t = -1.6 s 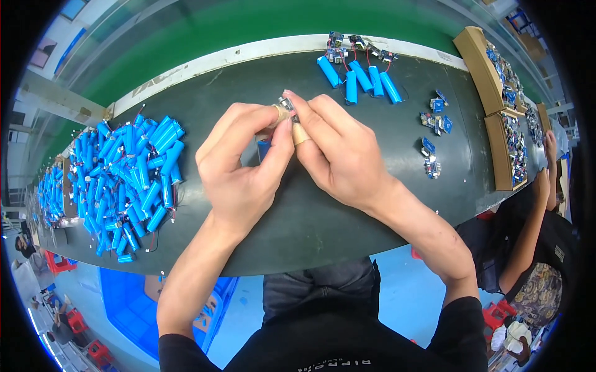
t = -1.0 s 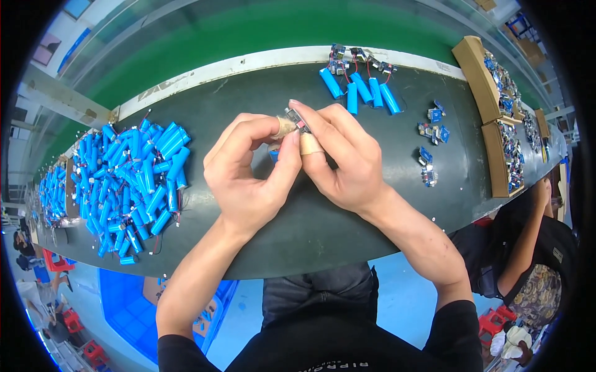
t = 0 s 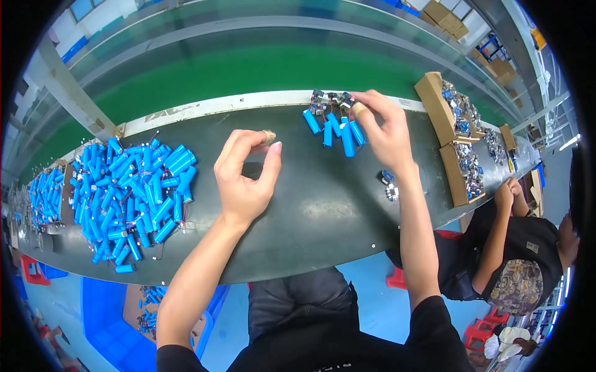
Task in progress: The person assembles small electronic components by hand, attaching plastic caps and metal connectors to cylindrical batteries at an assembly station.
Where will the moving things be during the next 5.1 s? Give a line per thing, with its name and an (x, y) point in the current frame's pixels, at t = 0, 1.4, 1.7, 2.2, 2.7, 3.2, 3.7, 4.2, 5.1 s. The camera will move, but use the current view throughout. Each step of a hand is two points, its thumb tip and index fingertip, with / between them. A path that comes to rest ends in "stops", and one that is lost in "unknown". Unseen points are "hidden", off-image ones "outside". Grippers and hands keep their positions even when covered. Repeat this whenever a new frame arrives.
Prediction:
blue cylindrical battery with wires: (347, 140) (341, 123) stops
blue cylindrical battery with wires: hidden hidden (169, 151) (307, 241) (319, 248) (288, 205) (286, 207) (278, 207) hidden
left hand: (276, 148)/(269, 139) (132, 162)/(128, 158) (135, 146)/(140, 132) (306, 197)/(286, 128) (327, 219)/(331, 215) (315, 201)/(314, 193) (325, 202)/(318, 175) (313, 194)/(318, 159) (304, 196)/(334, 146)
right hand: (357, 108)/(350, 98) (303, 165)/(306, 165) (313, 161)/(309, 158) (328, 201)/(312, 187) (354, 211)/(346, 207) (345, 192)/(340, 193) (346, 195)/(341, 192) (322, 206)/(329, 156) (368, 188)/(377, 171)

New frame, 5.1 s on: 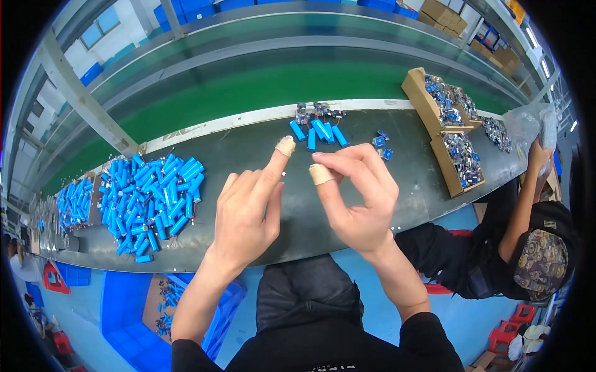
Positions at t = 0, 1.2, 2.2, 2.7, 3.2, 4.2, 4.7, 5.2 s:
blue cylindrical battery with wires: hidden (262, 173) (246, 166) (249, 170) (257, 172) (251, 175) stops
small circuit board: (382, 134) (382, 134) (293, 145) (284, 150) (280, 159) (276, 154) stops
left hand: (277, 187)/(286, 142) (283, 166)/(282, 162) (264, 152)/(264, 153) (269, 158)/(268, 156) (276, 161)/(275, 158) (273, 163)/(267, 158) (273, 163)/(264, 163) (271, 163)/(269, 162)
right hand: (321, 173)/(319, 156) (309, 162)/(302, 157) (290, 162)/(300, 146) (284, 166)/(282, 147) (281, 175)/(278, 159) (280, 167)/(269, 152) (279, 168)/(269, 150) (281, 167)/(272, 147)

